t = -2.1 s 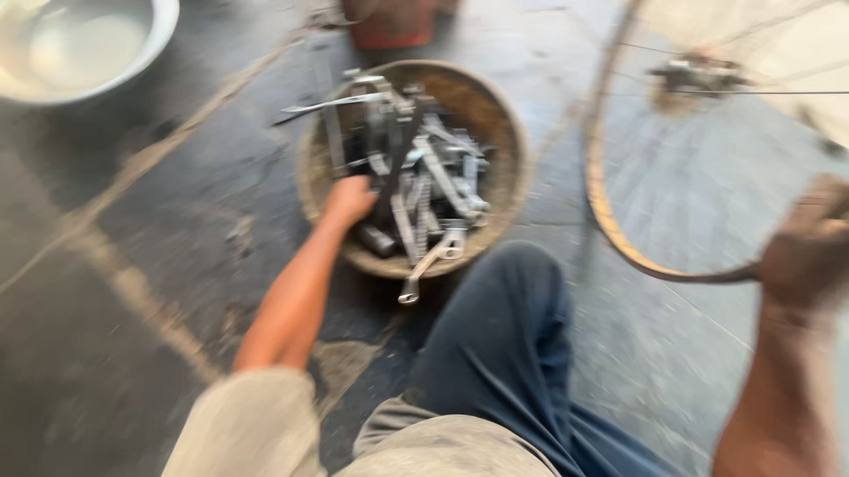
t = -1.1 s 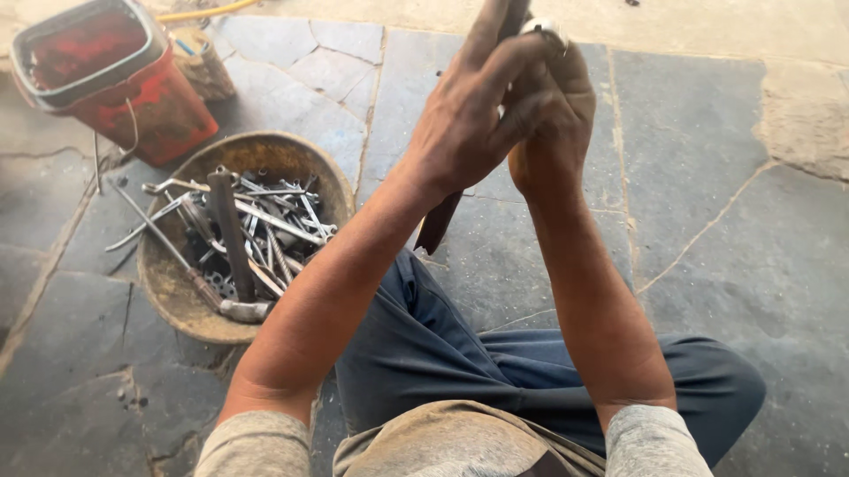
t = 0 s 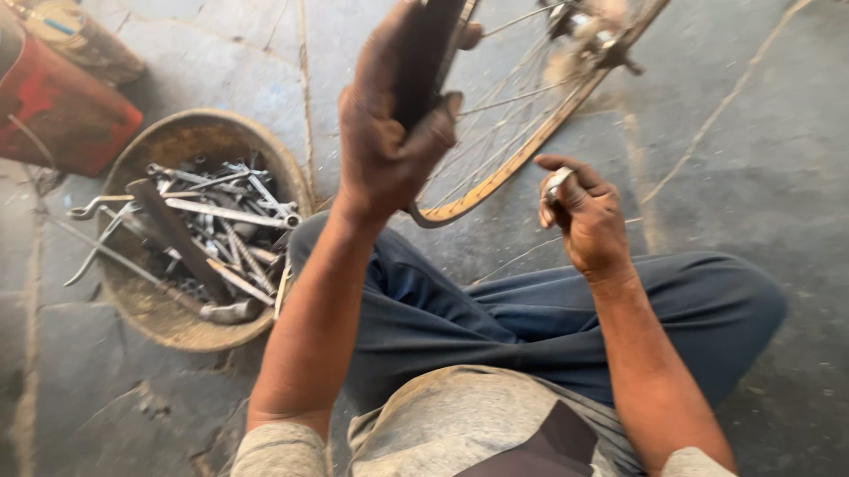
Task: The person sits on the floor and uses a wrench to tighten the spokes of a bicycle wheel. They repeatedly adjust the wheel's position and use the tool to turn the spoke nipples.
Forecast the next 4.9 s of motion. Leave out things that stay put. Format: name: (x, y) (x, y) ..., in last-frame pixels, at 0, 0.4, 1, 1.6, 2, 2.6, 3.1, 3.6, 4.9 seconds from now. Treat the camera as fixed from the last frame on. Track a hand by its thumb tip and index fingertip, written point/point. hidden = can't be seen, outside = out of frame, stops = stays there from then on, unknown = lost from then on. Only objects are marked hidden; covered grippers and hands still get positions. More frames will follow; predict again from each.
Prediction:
bicycle wheel: (544, 60) (502, 73) (543, 71) (581, 23) (544, 72) (514, 95) (520, 93) (534, 91) outside
round metal spoke wrench: (556, 187) (463, 220) (472, 204) (470, 210) (487, 201) (469, 232) hidden hidden (475, 197)
left hand: (449, 101)/(418, 1) (464, 171)/(418, 89) (482, 204)/(439, 125) (487, 180)/(446, 95) (483, 195)/(458, 125) (489, 172)/(459, 109) (495, 161)/(463, 97) (501, 155)/(467, 92) (519, 110)/(502, 24)
right hand: (558, 173)/(533, 161) (463, 207)/(461, 196) (472, 211)/(472, 202) (471, 208)/(462, 201) (481, 203)/(478, 191) (474, 216)/(461, 208) (475, 216)/(460, 208) (457, 213)/(459, 214) (476, 185)/(472, 187)

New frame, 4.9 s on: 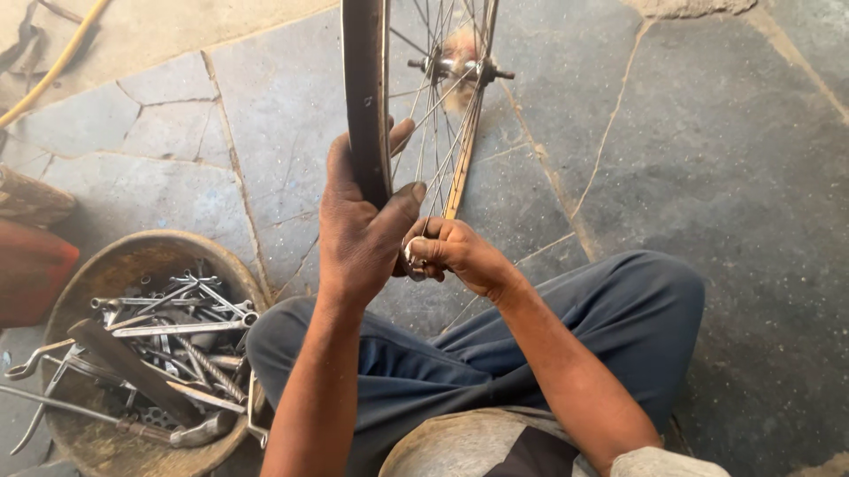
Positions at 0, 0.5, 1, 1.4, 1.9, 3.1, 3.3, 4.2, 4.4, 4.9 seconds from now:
bicycle wheel: (438, 73) (487, 86) (484, 73) (446, 67) (438, 90) (484, 136) (489, 136) (494, 129) (493, 127) (492, 119)
round metal spoke wrench: (415, 257) (408, 249) (399, 240) (393, 232) (376, 240) (498, 245) (513, 245) (501, 251) (499, 247) (494, 238)
left hand: (418, 188)/(383, 123) (407, 261)/(386, 233) (396, 238)/(372, 226) (377, 226)/(358, 202) (354, 230)/(336, 215) (472, 238)/(449, 243) (459, 235)/(438, 239) (448, 238)/(431, 241) (449, 237)/(432, 241) (442, 232)/(426, 234)
right hand: (412, 247)/(411, 248) (403, 248)/(406, 250) (407, 226)/(402, 233) (404, 228)/(384, 204) (381, 239)/(373, 221) (520, 236)/(541, 220) (498, 241)/(506, 237) (494, 243)/(509, 232) (493, 239)/(507, 228) (491, 237)/(504, 237)

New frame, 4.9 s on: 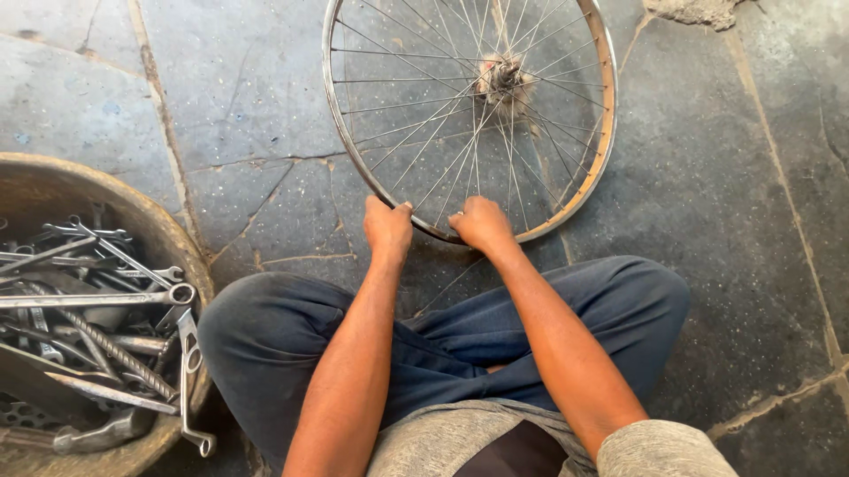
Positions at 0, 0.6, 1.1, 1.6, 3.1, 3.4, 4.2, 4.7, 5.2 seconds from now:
bicycle wheel: (483, 86) (484, 94) (486, 108) (486, 114) (487, 92) (486, 94) (488, 90) (485, 88) (486, 84)
round metal spoke wrench: (458, 216) (469, 190) (480, 224) (471, 230) (422, 208) (424, 205) (423, 203) (427, 205) (412, 188)
left hand: (406, 204)/(387, 203) (402, 199)/(382, 199) (398, 199)/(377, 198) (395, 196)/(376, 194) (411, 201)/(408, 204) (409, 201)/(407, 202) (409, 195)/(417, 202) (410, 199)/(427, 199) (400, 172)/(404, 183)
right hand: (455, 215)/(467, 217) (474, 200)/(470, 194) (484, 224)/(476, 215) (473, 223)/(474, 232) (433, 190)/(439, 184) (439, 205)/(425, 185) (435, 201)/(427, 176) (439, 207)/(428, 181) (431, 189)/(416, 166)

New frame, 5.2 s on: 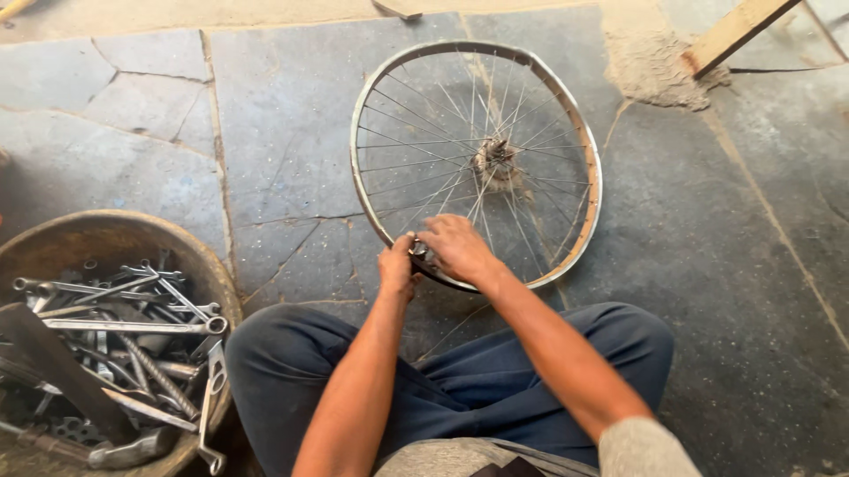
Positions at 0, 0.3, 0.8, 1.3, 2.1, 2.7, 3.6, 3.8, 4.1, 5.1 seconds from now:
bicycle wheel: (483, 162) (486, 166) (496, 181) stops
left hand: (411, 235)/(414, 246) (406, 228)/(413, 244) (409, 253)/(412, 255) (402, 242)/(406, 251) (406, 245)/(405, 251) (403, 238)/(392, 245) (407, 246)/(403, 250) (406, 238)/(396, 242) (405, 238)/(402, 242) (410, 248)/(399, 242)
right hand: (436, 249)/(422, 228) (426, 253)/(420, 237) (413, 249)/(413, 243) (415, 250)/(422, 249) (418, 256)/(411, 245) (429, 276)/(416, 252) (430, 277)/(420, 248) (421, 264)/(421, 251) (419, 245)/(422, 240) (417, 249)/(418, 252)

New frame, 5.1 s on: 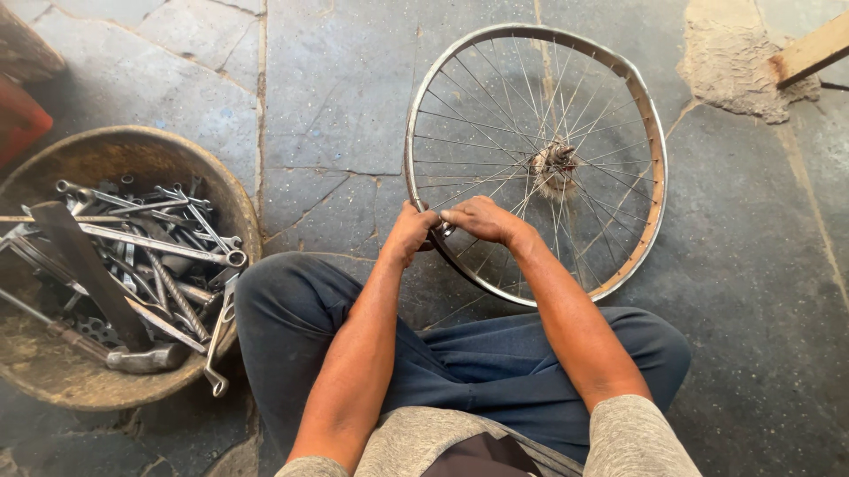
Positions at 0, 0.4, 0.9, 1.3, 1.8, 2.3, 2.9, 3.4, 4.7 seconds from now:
left hand: (436, 216)/(426, 208) (435, 207)/(431, 210) (432, 213)/(426, 204) (430, 206)/(424, 209) (431, 209)/(430, 211) (428, 201)/(424, 202) (425, 198)/(419, 204) (431, 200)/(431, 210) (423, 197)/(420, 206)
right hand: (443, 218)/(444, 221) (453, 239)/(451, 217) (445, 216)/(445, 218) (450, 241)/(450, 220) (437, 215)/(442, 224) (446, 224)/(448, 219) (447, 243)/(442, 217) (440, 216)/(443, 222) (443, 231)/(446, 219)

